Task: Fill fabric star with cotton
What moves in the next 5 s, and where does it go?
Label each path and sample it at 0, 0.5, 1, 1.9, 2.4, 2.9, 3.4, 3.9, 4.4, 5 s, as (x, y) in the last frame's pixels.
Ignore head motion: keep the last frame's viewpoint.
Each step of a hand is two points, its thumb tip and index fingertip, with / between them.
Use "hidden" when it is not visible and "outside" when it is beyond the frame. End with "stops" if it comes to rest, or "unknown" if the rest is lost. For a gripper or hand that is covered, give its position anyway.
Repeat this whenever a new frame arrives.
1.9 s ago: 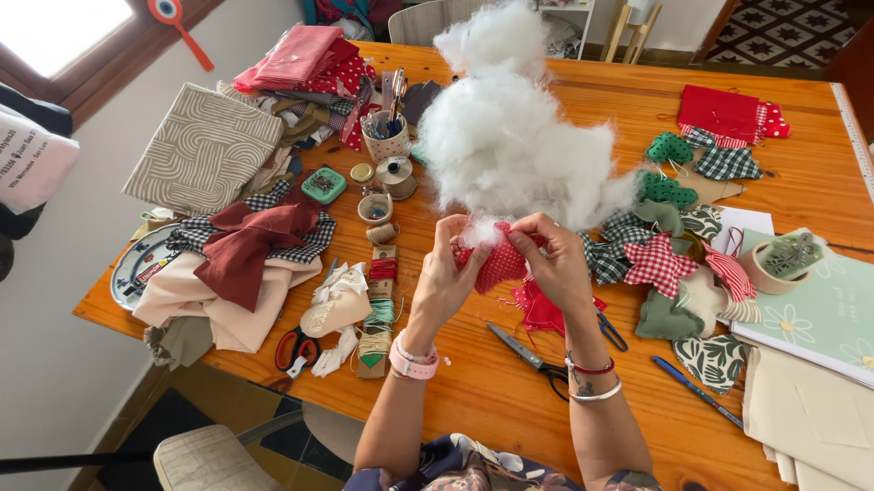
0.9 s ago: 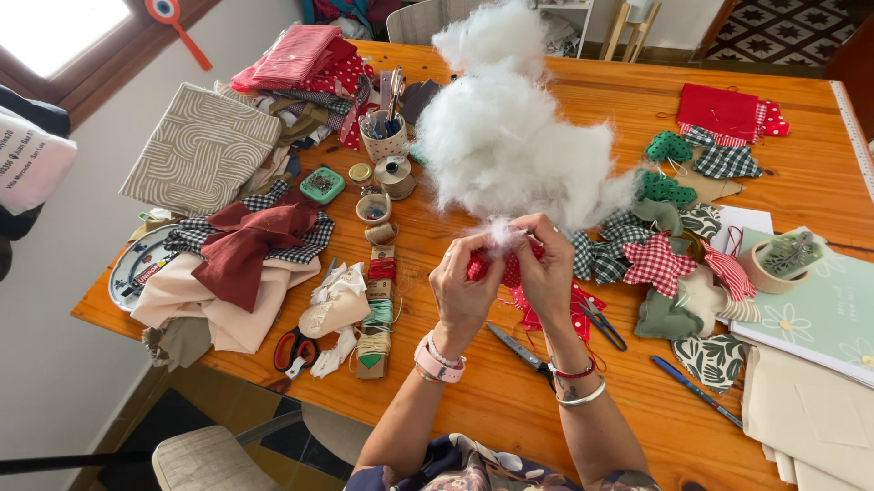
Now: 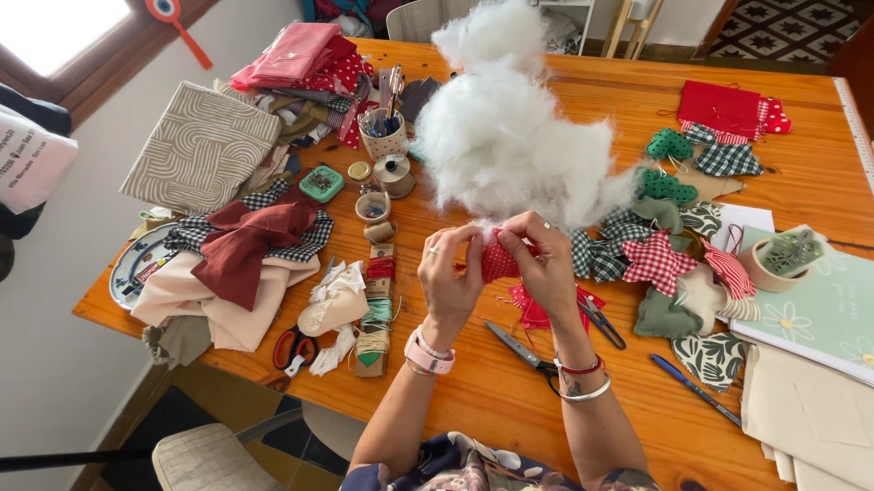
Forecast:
red polka-dot fabric star: (498, 258) (505, 258) (486, 236) (500, 259) (505, 265) (504, 262) (506, 268) (498, 245) (485, 237) (497, 257)
small white cotton tuft: (486, 229) (474, 232) (461, 235) (480, 233) hidden hidden hidden hidden hidden hidden
left hand: (479, 236)/(481, 233) (521, 271)/(516, 260) (499, 246)/(486, 252) (492, 244)/(472, 222) (492, 246)/(504, 224) (496, 245)/(494, 245) (509, 287)/(494, 293) (510, 273)/(489, 272) (492, 246)/(485, 259) (491, 255)/(476, 263)
right hand: (500, 231)/(499, 239) (500, 231)/(501, 243) (507, 233)/(515, 205) (496, 233)/(495, 235) (501, 233)/(503, 234) (501, 228)/(505, 233) (495, 243)/(497, 248) (499, 233)/(503, 233) (503, 226)/(497, 237) (489, 248)/(494, 239)

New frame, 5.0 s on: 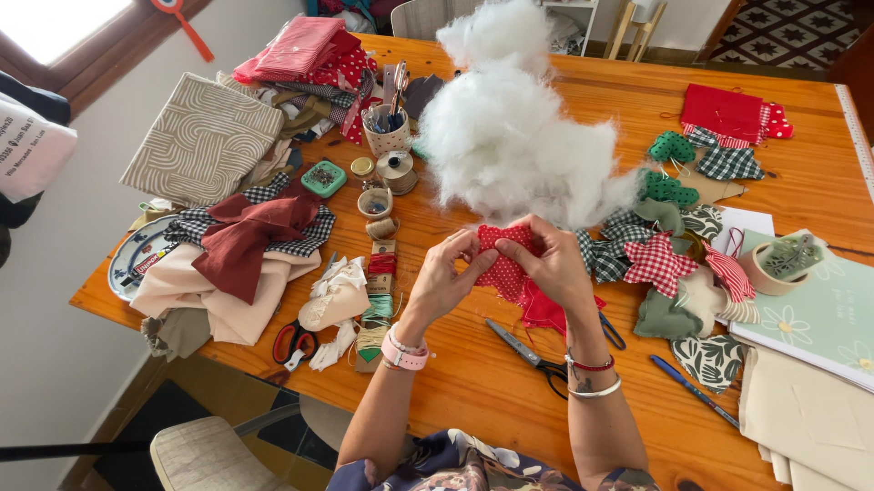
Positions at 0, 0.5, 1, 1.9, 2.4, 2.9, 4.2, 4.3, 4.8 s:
red polka-dot fabric star: (503, 256) (490, 249) (535, 209) (514, 253) (513, 275) (517, 271) (518, 273) (514, 267) (517, 287)
small white cotton tuft: hidden hidden hidden (512, 214) (509, 226) (511, 226) (507, 241) (500, 249) (498, 269)
left hand: (497, 254)/(481, 262) (481, 256)/(474, 262) (524, 206)/(521, 209) (506, 238)/(508, 235) (505, 244)/(503, 248) (502, 253)/(492, 213) (517, 252)/(490, 251) (517, 261)/(501, 247) (521, 301)/(501, 261)
right hand: (495, 247)/(500, 238) (508, 218)/(516, 206) (518, 171)/(510, 172) (514, 243)/(516, 204) (517, 248)/(517, 243) (523, 239)/(524, 240) (518, 227)/(516, 242) (512, 230)/(512, 243) (509, 247)/(510, 256)

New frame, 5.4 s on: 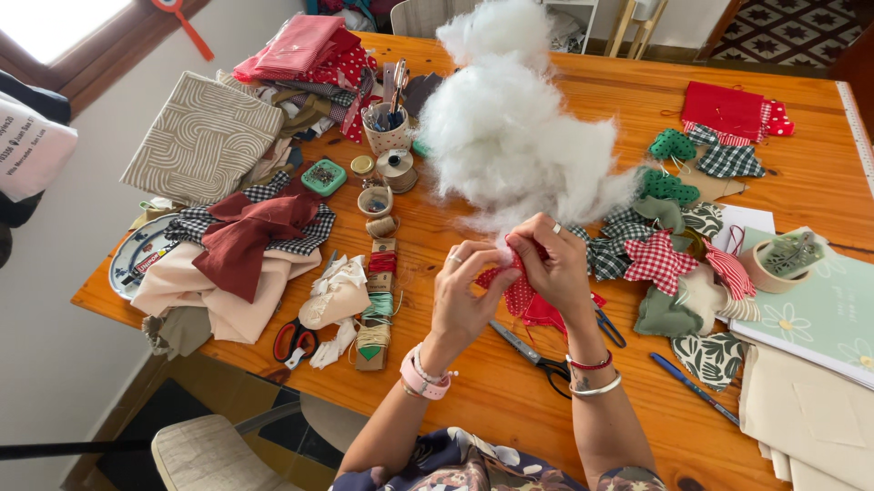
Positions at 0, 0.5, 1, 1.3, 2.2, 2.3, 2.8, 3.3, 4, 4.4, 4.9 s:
red polka-dot fabric star: (512, 280) (500, 280) (510, 275) (504, 287) (507, 241) (502, 241) (501, 254) (489, 253) (491, 239) (491, 230) (495, 211)
left hand: (522, 273)/(509, 262) (498, 298)/(490, 277) (517, 273)/(513, 266) (509, 307)/(487, 307) (493, 237)/(491, 255) (492, 236)/(486, 258) (483, 227)/(488, 235) (509, 247)/(489, 220) (499, 249)/(489, 227) (502, 251)/(502, 249) (495, 257)/(482, 244)
right hand: (510, 234)/(510, 243) (491, 240)/(493, 247) (507, 234)/(507, 242) (488, 250)/(492, 258) (501, 240)/(505, 225) (500, 241)/(503, 232) (518, 220)/(514, 224) (496, 231)/(498, 225) (503, 239)/(513, 232) (510, 234)/(511, 237) (500, 233)/(504, 240)

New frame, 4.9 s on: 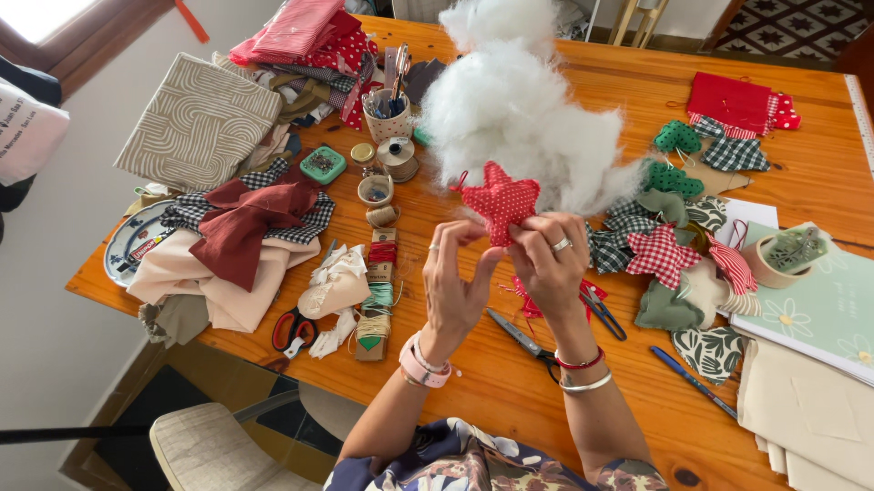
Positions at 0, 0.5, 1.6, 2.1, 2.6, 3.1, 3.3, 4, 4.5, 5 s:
red polka-dot fabric star: (500, 202) (517, 218) (513, 213) (513, 219) (564, 205) (515, 218) (513, 208) (491, 223) (491, 222) (496, 217)
small white cotton tuft: (522, 256) (522, 256) (522, 256) (522, 256) (521, 245) (485, 240) (399, 185) (449, 201) (439, 206) (421, 206)
left hand: (499, 248)/(486, 235) (486, 230)/(477, 226) (514, 242)/(472, 190) (508, 224)/(486, 197) (528, 261)/(532, 215) (468, 238)/(473, 238) (398, 197)/(390, 196) (459, 228)/(434, 195) (439, 227)/(429, 225) (413, 238)/(403, 205)
right hand: (504, 225)/(508, 232) (501, 229)/(509, 207) (530, 219)/(523, 202) (523, 210)/(519, 205) (554, 213)/(570, 191) (517, 200)/(510, 202) (516, 194)/(512, 187) (483, 231)/(497, 205) (481, 237)/(499, 212) (507, 213)/(504, 206)

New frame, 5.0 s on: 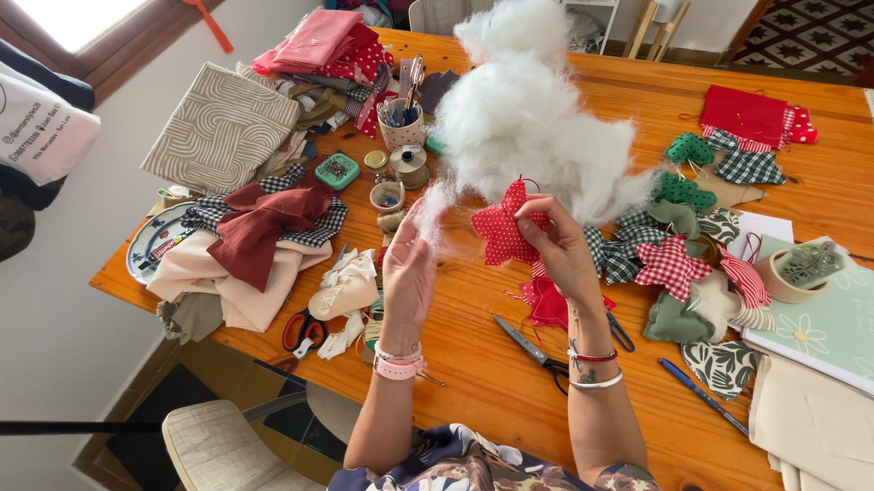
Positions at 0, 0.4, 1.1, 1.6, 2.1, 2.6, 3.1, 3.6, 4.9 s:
red polka-dot fabric star: (508, 225) (503, 230) (497, 249) (498, 247) (495, 233) (496, 242) (498, 249) (497, 250) (507, 241)
small white cotton tuft: (434, 213) (457, 258) (458, 231) (451, 225) (468, 227) (477, 220) (488, 216) (479, 212) (500, 229)
left hand: (426, 244)/(417, 211) (444, 242)/(449, 228) (445, 236)/(459, 233) (440, 247)/(453, 247) (477, 245)/(472, 246) (490, 246)/(495, 230) (495, 239)/(490, 237) (491, 227)/(486, 230) (503, 240)/(500, 240)
right hand: (519, 221)/(516, 214) (515, 233)/(519, 216) (503, 254)/(515, 229) (505, 254)/(515, 227) (499, 243)/(490, 229) (496, 239)/(497, 239) (501, 230)/(498, 233) (507, 233)/(506, 234) (515, 221)/(512, 228)

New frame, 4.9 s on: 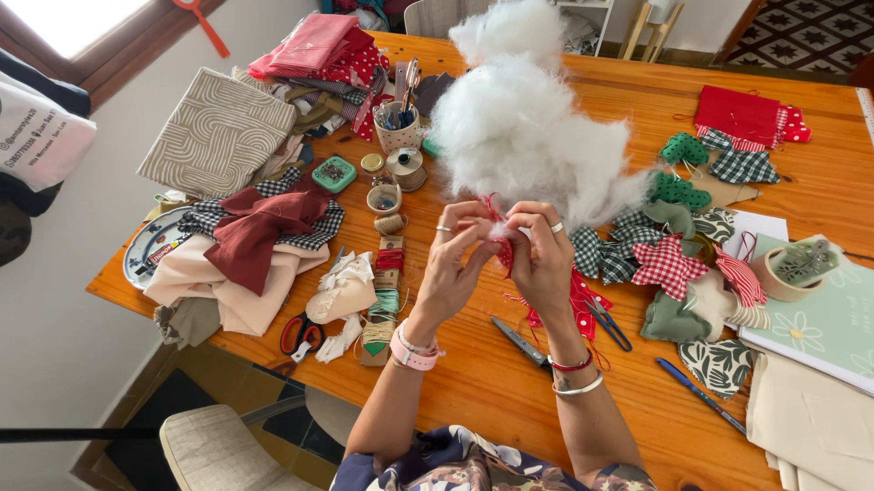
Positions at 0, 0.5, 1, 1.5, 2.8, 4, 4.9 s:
red polka-dot fabric star: (503, 243) (507, 226) (510, 223) (527, 223) (522, 224) (524, 246) (524, 239)
small white cotton tuft: (496, 230) (485, 230) (478, 227) (497, 233) hidden hidden hidden
left hand: (499, 241)/(496, 242) (495, 244)/(493, 244) (496, 245)/(464, 215) (504, 243)/(470, 213) (520, 250)/(499, 249) (501, 243)/(508, 249) (517, 251)/(482, 235)
right hand: (510, 223)/(507, 229) (516, 218)/(503, 203) (512, 213)/(508, 208) (534, 208)/(531, 213) (509, 218)/(521, 208) (510, 218)/(515, 226) (516, 224)/(527, 221)

